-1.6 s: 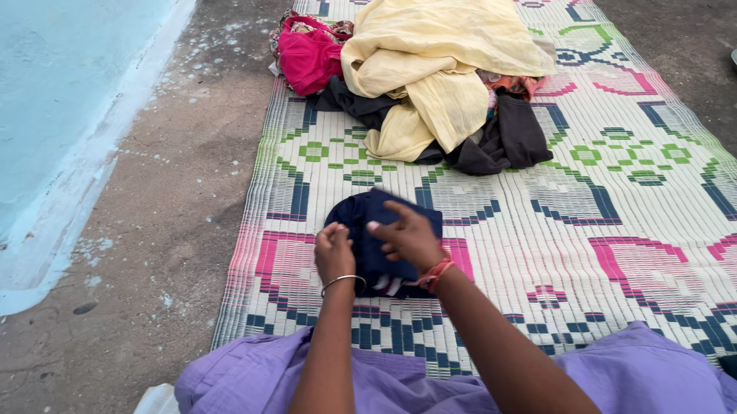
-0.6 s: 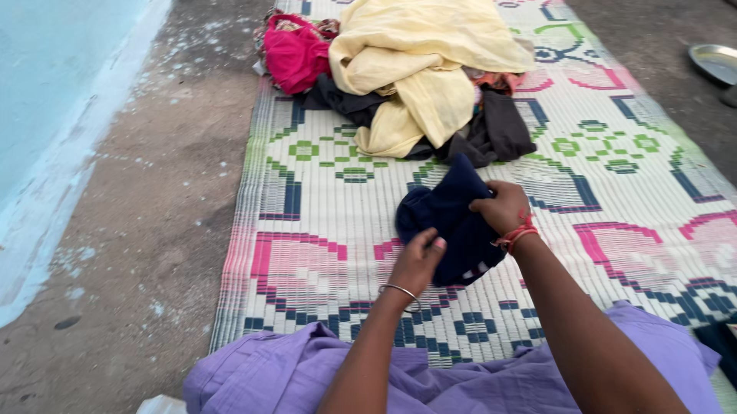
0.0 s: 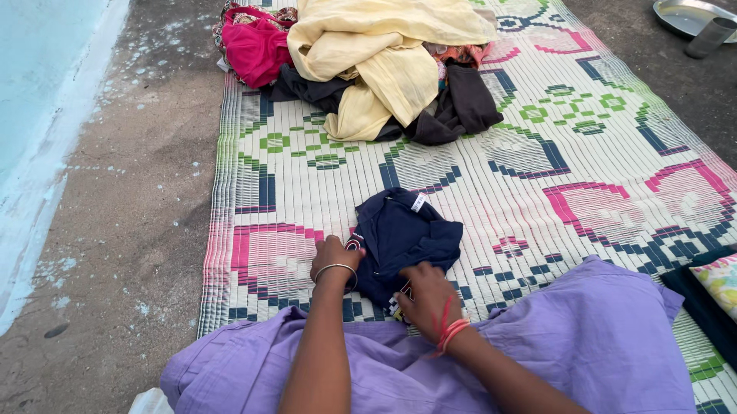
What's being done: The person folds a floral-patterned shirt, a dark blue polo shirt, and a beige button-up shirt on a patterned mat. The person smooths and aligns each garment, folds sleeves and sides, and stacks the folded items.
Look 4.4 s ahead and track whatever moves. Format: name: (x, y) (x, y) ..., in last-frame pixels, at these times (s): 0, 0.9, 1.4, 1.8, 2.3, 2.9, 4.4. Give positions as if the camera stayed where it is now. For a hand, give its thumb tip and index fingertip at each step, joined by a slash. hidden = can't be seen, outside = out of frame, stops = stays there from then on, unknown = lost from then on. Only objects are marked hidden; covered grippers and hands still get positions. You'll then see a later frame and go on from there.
navy blue polo shirt: (405, 241) (396, 273) (401, 275) stops
left hand: (359, 251)/(335, 245) (354, 236)/(332, 229) (359, 228)/(357, 223) (352, 215)/(337, 218) (366, 235)/(349, 224) (393, 286)/(395, 290) (391, 262)/(393, 258)
right hand: (394, 305)/(398, 279) (400, 217)/(418, 208) (410, 223)/(420, 216) (438, 226)/(432, 218) (433, 233)/(435, 217) (403, 253)/(416, 266) (420, 238)/(412, 222)

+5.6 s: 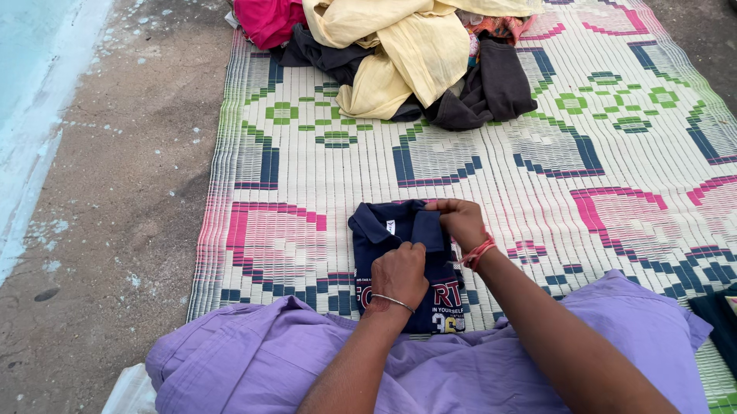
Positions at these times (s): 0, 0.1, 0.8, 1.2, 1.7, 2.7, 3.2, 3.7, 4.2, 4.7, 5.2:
navy blue polo shirt: (409, 262) (408, 262) (414, 264) (419, 267) (406, 262) (527, 258) outside outside stops
black garment: (489, 87) (489, 87) (489, 87) (489, 87) (489, 87) (489, 87) (489, 87) (489, 87) (489, 87) (505, 116) (549, 198)
left hand: (414, 267)/(417, 260) (416, 269)/(417, 259) (418, 266)/(415, 255) (418, 244)/(402, 241) (408, 246)/(385, 243) (545, 282)/(526, 215) outside (568, 229)/(573, 189) (472, 139)/(485, 107) (478, 165)/(486, 163) (544, 312)/(556, 319)
right hand: (438, 216)/(428, 207) (438, 211)/(431, 206) (430, 204)/(429, 192) (446, 227)/(444, 201) (419, 285)/(419, 262) (640, 258)/(636, 242) outside (645, 224)/(707, 205) (550, 181)/(587, 171) (566, 177)/(605, 171) (568, 183)/(610, 169)

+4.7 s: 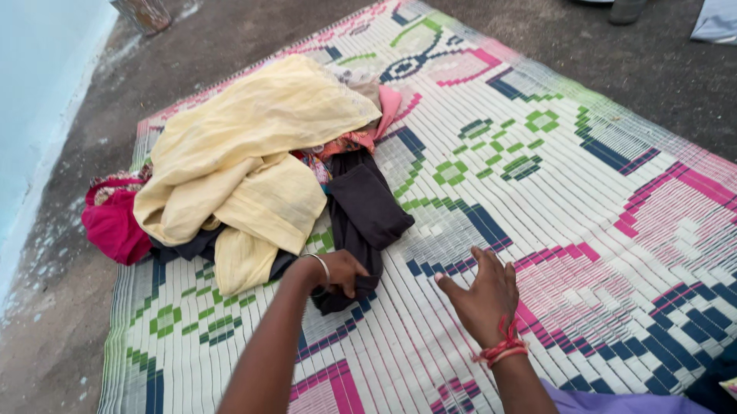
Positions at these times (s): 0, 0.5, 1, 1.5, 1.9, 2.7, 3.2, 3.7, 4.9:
beige button-up shirt: (366, 94) (366, 94) (366, 94) (366, 94) (366, 94) (434, 229) (407, 367) outside outside
black garment: (362, 224) (435, 306) (453, 328) (453, 328) (463, 349) outside outside outside (425, 396)
white floral-print garment: (351, 76) (351, 76) (351, 76) (351, 76) (351, 76) (351, 76) (460, 193) (432, 256) (411, 188)
multicolored patterned cloth: (325, 155) (325, 155) (325, 155) (336, 237) (356, 272) (299, 225) stops
left hand: (354, 294)/(370, 277) outside (402, 267)/(386, 228) (339, 260)/(339, 259) (390, 351)/(388, 341) (394, 233)/(395, 204) (330, 317)/(328, 332) outside/(300, 364) outside/(242, 378)
right hand: (437, 278)/(478, 247) (438, 289)/(479, 247) (459, 267)/(526, 229) (462, 263)/(524, 228) (444, 320)/(471, 260) (466, 273)/(523, 225) (486, 300)/(507, 248) (421, 355)/(432, 308) (405, 384)/(377, 342)

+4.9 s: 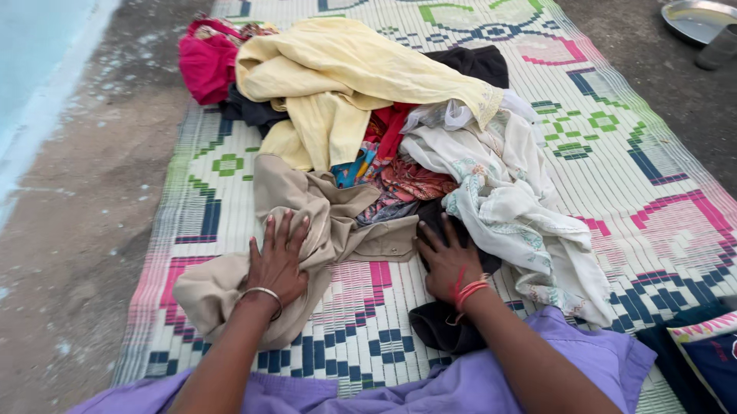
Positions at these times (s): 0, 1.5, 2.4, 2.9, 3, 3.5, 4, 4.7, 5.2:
beige button-up shirt: (288, 247) (328, 195) (314, 337) (327, 337) (328, 335) (330, 329) (332, 331) (318, 350) (319, 345)
black garment: (449, 282) (423, 167) (407, 191) stops
left hand: (303, 273)/(305, 224) (369, 220)/(351, 172) (248, 301)/(213, 289) (280, 368)/(280, 356) outside (358, 354)/(352, 342) (348, 363)/(338, 337) (340, 412)/(373, 369) (313, 381)/(317, 369)
right hand: (429, 276)/(415, 240) (421, 209)/(433, 183) (355, 365)/(348, 333) (363, 363)/(363, 347) (367, 361)/(366, 346) (368, 355)/(366, 339) (368, 355)/(366, 338) (364, 392)/(352, 371) (333, 397)/(335, 373)

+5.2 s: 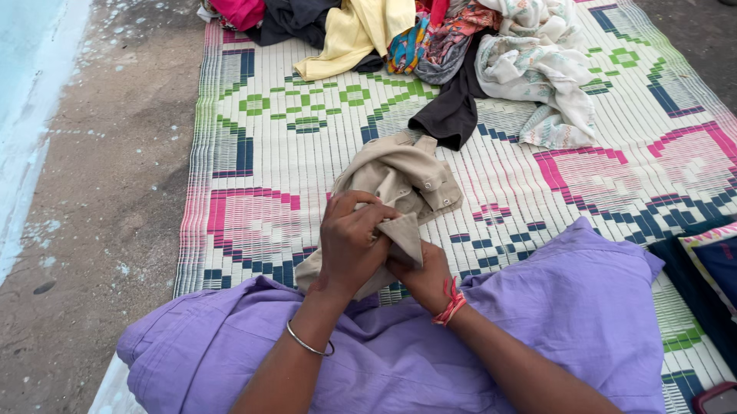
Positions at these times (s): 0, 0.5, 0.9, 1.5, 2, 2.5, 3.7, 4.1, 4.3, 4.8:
beige button-up shirt: (386, 207) (392, 214) (336, 220) (358, 217) (376, 269) (381, 331) (374, 236) (375, 236) (374, 239) (391, 235)
left hand: (385, 228)/(392, 213) (322, 198)/(321, 188) (221, 184)/(221, 178) (338, 226)/(333, 211) (287, 238)/(244, 217) (197, 237)/(242, 223) (278, 196)/(281, 176) (348, 211)/(346, 199) (365, 210)/(362, 204) (282, 217)/(277, 202)
right hand: (387, 262)/(387, 247) (434, 211)/(431, 212) (434, 290)/(434, 269) (366, 331)/(376, 268) (489, 175)/(449, 173) (479, 337)/(456, 269) (458, 183)/(449, 178) (433, 199)/(439, 198) (444, 197)/(447, 206) (519, 191)/(526, 183)

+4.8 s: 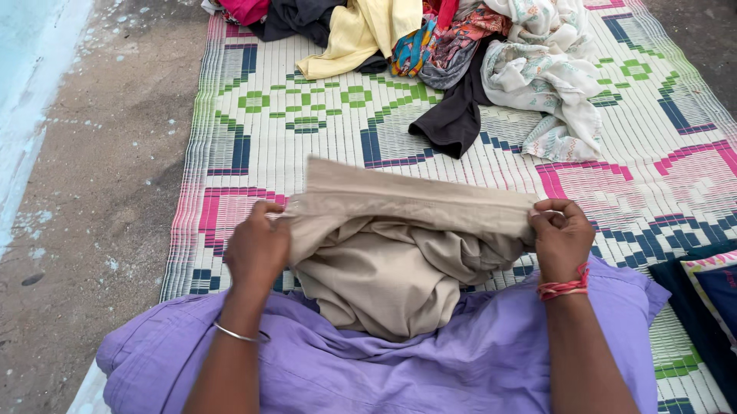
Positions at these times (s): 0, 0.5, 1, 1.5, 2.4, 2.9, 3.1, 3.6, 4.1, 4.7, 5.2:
left hand: (283, 228)/(279, 211) (353, 225)/(354, 194) (347, 218)/(347, 212) (329, 214)/(335, 205) (335, 215)/(330, 208) (329, 220)/(311, 231) (348, 213)/(343, 228) (370, 247)/(373, 230) (396, 232)/(383, 234) (381, 234)/(388, 237) (392, 229)/(381, 222)
right hand: (529, 212)/(536, 203) (480, 232)/(488, 208) (452, 234)/(455, 221) (432, 239)/(447, 204) (497, 203)/(497, 193) (530, 201)/(539, 198) (505, 207)/(517, 219) (451, 241)/(448, 219) (465, 216)/(479, 215) (404, 240)/(408, 229) (402, 242)/(404, 232)

